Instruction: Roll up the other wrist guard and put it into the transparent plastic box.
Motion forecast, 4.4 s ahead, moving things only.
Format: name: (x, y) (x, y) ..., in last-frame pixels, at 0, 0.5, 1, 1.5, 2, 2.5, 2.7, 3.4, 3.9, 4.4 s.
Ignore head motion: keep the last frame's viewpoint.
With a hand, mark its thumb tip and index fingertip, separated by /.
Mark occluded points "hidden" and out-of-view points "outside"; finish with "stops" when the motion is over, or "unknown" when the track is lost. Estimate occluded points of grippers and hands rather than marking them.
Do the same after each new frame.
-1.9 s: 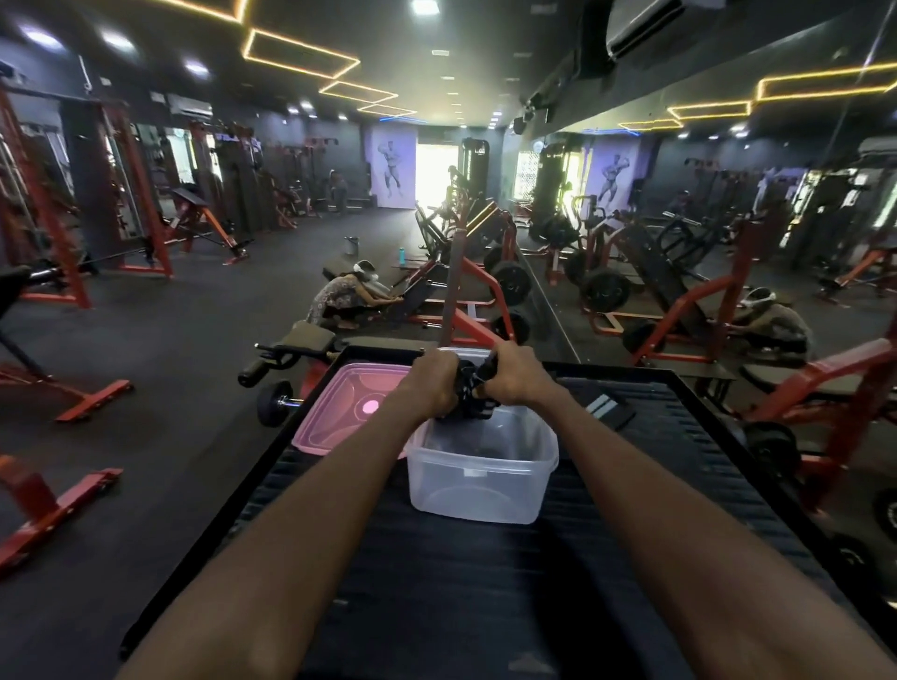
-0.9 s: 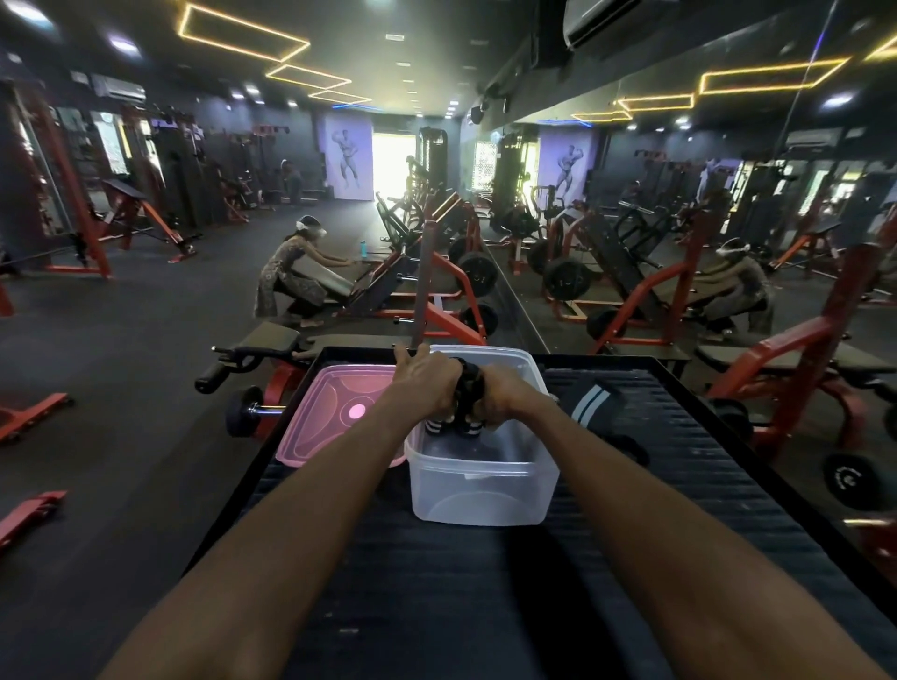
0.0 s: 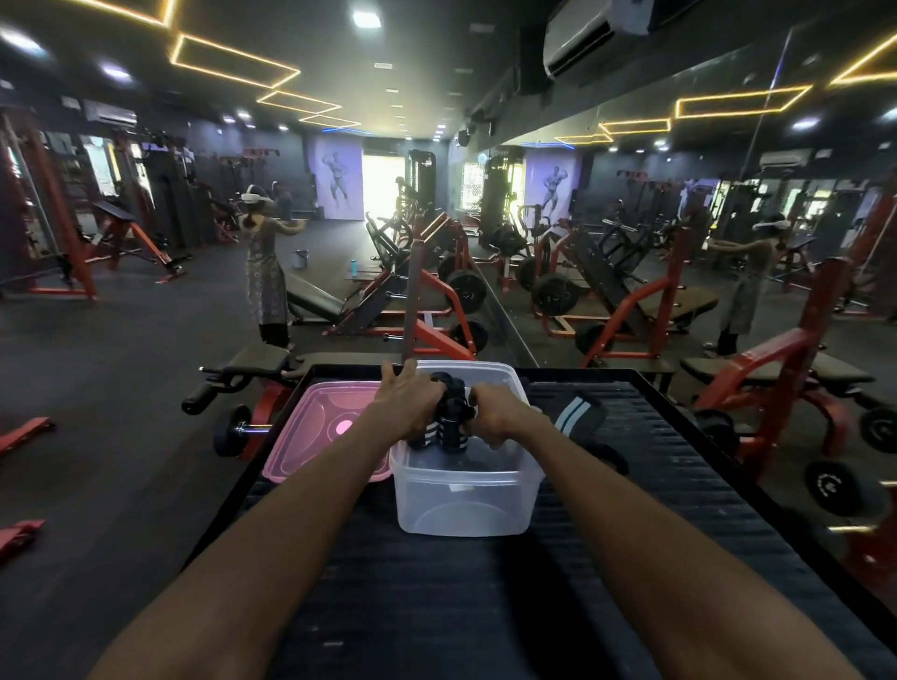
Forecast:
black wrist wrap with grey stripes: (576, 419) (576, 419) (571, 425) (586, 415) (611, 397) (653, 440) (675, 452) (704, 469) (694, 464) (682, 494)
black wrist wrap with grey stripes: (608, 460) (608, 460) (608, 460) (608, 460) (608, 460) (608, 460) (608, 460) (630, 520) (639, 544) (636, 551)
left hand: (428, 417)/(435, 400) (451, 391)/(445, 384) (547, 380)/(538, 383) (578, 418)/(572, 420) (585, 425)/(574, 426) (658, 506)/(607, 472) (664, 513)/(622, 514) (633, 505)/(632, 506) (654, 458)/(640, 457) (718, 414)/(710, 433)
right hand: (474, 426)/(470, 420) (475, 411)/(472, 396) (576, 387)/(571, 393) (568, 416)/(585, 428) (657, 367)/(649, 361) (662, 379)/(662, 361) (651, 406)/(655, 375) (694, 404)/(683, 380) (684, 359)/(683, 373) (693, 333)/(697, 349)

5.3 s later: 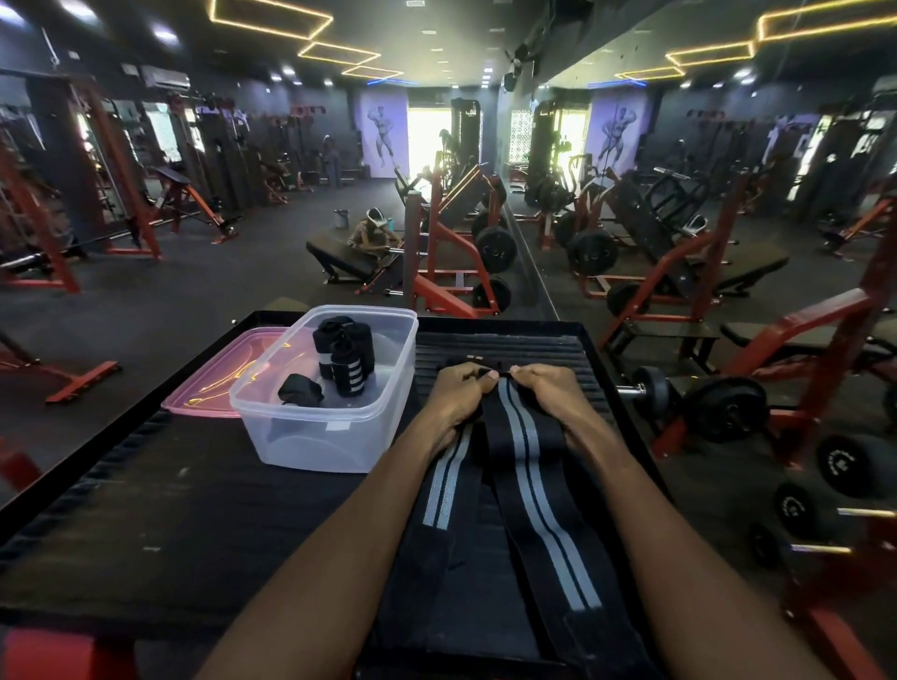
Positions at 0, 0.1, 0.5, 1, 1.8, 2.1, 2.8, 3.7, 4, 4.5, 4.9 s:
black wrist wrap with grey stripes: (535, 498) (537, 499) (536, 505) (532, 503) (535, 505) (535, 503) (532, 493) (519, 482) (522, 470) (518, 465) (500, 466)
left hand: (497, 374)/(501, 377) (500, 367)/(505, 379) (498, 375)/(501, 384) (500, 377)/(501, 375) (507, 375)/(507, 380) (506, 379)/(507, 377) (509, 381)/(511, 375) (502, 379)/(503, 377) (510, 360)/(514, 374) (502, 374)/(506, 373) (497, 363)/(514, 378)
right hand: (512, 370)/(507, 377) (516, 375)/(510, 375) (515, 377)/(511, 375) (509, 380)/(508, 377) (516, 379)/(515, 375) (515, 379)/(513, 375) (517, 374)/(515, 372) (517, 369)/(512, 368) (524, 366)/(519, 361) stops

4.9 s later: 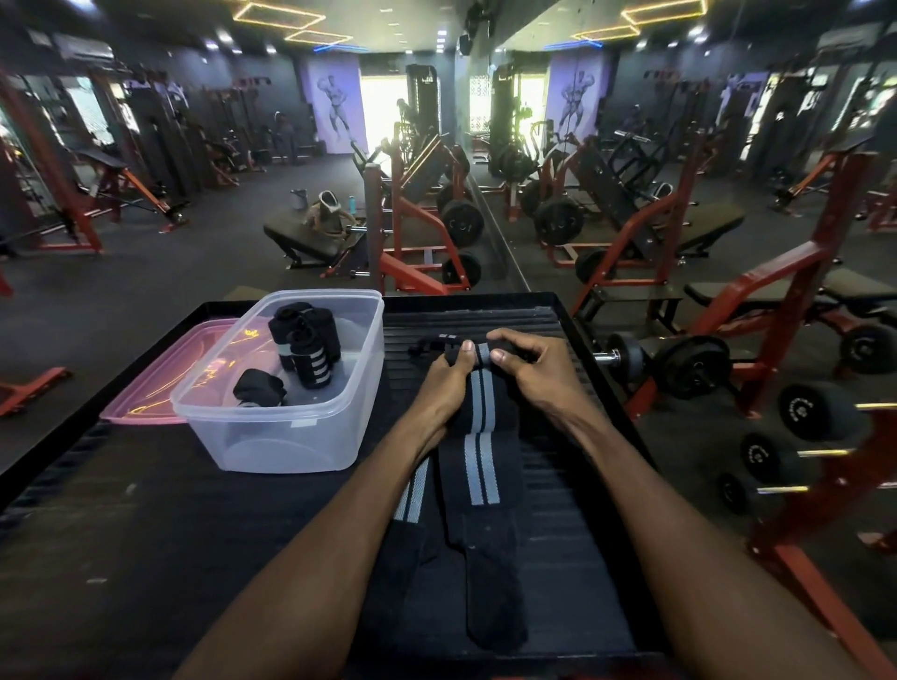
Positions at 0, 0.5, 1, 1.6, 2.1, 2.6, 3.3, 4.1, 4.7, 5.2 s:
black wrist wrap with grey stripes: (481, 449) (482, 442) (477, 435) (477, 437) (491, 422) (489, 417) (485, 404) (489, 386) (482, 356) (481, 357)
left hand: (471, 341)/(489, 355) (456, 341)/(476, 359) (447, 334)/(451, 344) (461, 349)/(470, 338) (475, 358)/(477, 339) (475, 357)/(477, 345) (474, 340)/(479, 351) (477, 341)/(484, 353) (469, 350)/(475, 358) (471, 349)/(474, 350)

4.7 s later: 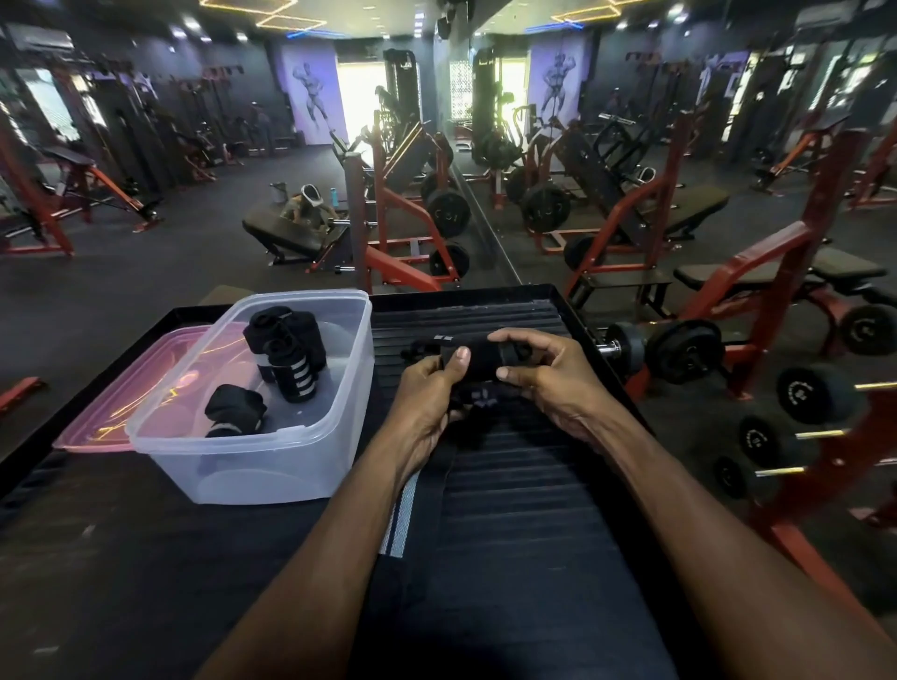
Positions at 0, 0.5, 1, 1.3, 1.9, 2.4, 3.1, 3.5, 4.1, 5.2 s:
black wrist wrap with grey stripes: (484, 362) (482, 364) (481, 365) (484, 372) (486, 373) (490, 374) (516, 361) (545, 379) (588, 399) (588, 399)
black wrist wrap with grey stripes: (408, 513) (408, 513) (408, 513) (408, 513) (408, 513) (408, 513) (408, 513) (421, 466) (495, 515) (490, 496)
left hand: (468, 354)/(475, 362) (471, 354)/(473, 354) (477, 366)/(470, 344) (474, 353)/(472, 352) (482, 364)/(477, 354) (485, 386)/(477, 356) (467, 383)/(456, 359) (446, 401)/(429, 375) (446, 413)/(442, 419) (458, 346)/(462, 346)
right hand: (497, 377)/(489, 340) (492, 372)/(486, 346) (490, 357)/(485, 344) (488, 373)/(481, 341) (492, 363)/(485, 345) (489, 373)/(485, 365) (509, 371)/(517, 347) (542, 395)/(548, 362) (462, 410)/(473, 413) (478, 357)/(468, 348)

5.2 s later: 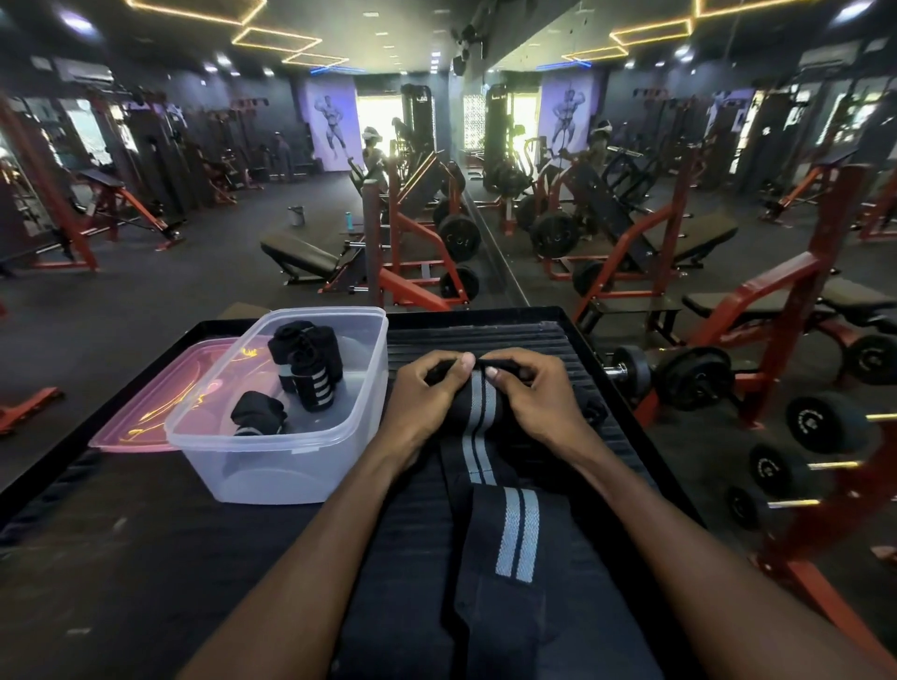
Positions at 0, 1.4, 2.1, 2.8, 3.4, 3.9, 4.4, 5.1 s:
black wrist wrap with grey stripes: (498, 498) (498, 499) (496, 504) (479, 506) (470, 506) (477, 495) (466, 485) (473, 482)
left hand: (469, 360)/(473, 360) (471, 380)/(472, 370) (480, 370)/(469, 381) (475, 375)/(473, 369) (470, 375)/(473, 368) (471, 377)/(470, 373) (471, 384)/(467, 375) (465, 374)/(469, 378)
right hand: (488, 371)/(479, 363) (486, 371)/(478, 369) (488, 379)/(483, 374) (481, 379)/(476, 372) (483, 374)/(476, 379) (479, 375)/(476, 376) (479, 378)/(477, 379) (483, 371)/(481, 382)

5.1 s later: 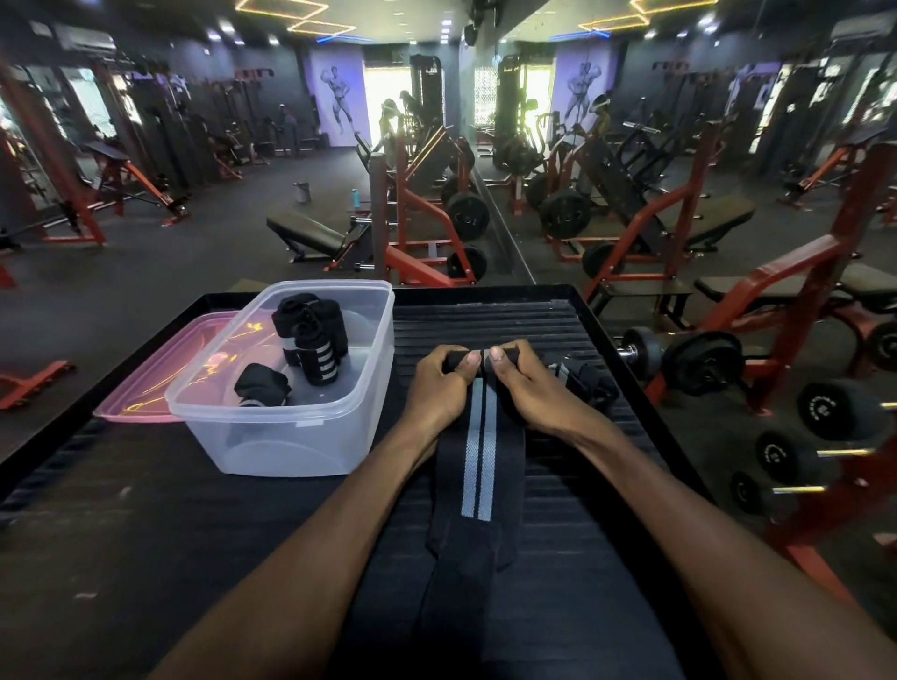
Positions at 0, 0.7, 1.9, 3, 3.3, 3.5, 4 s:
black wrist wrap with grey stripes: (479, 460) (474, 444) (482, 416) (482, 386) (477, 378) (486, 359) (486, 355)
left hand: (474, 351)/(477, 354) (478, 345)/(467, 352) (478, 353)/(476, 340) (481, 348)/(473, 344) (481, 362)/(471, 341) (489, 349)/(476, 339) (491, 364)/(481, 336)

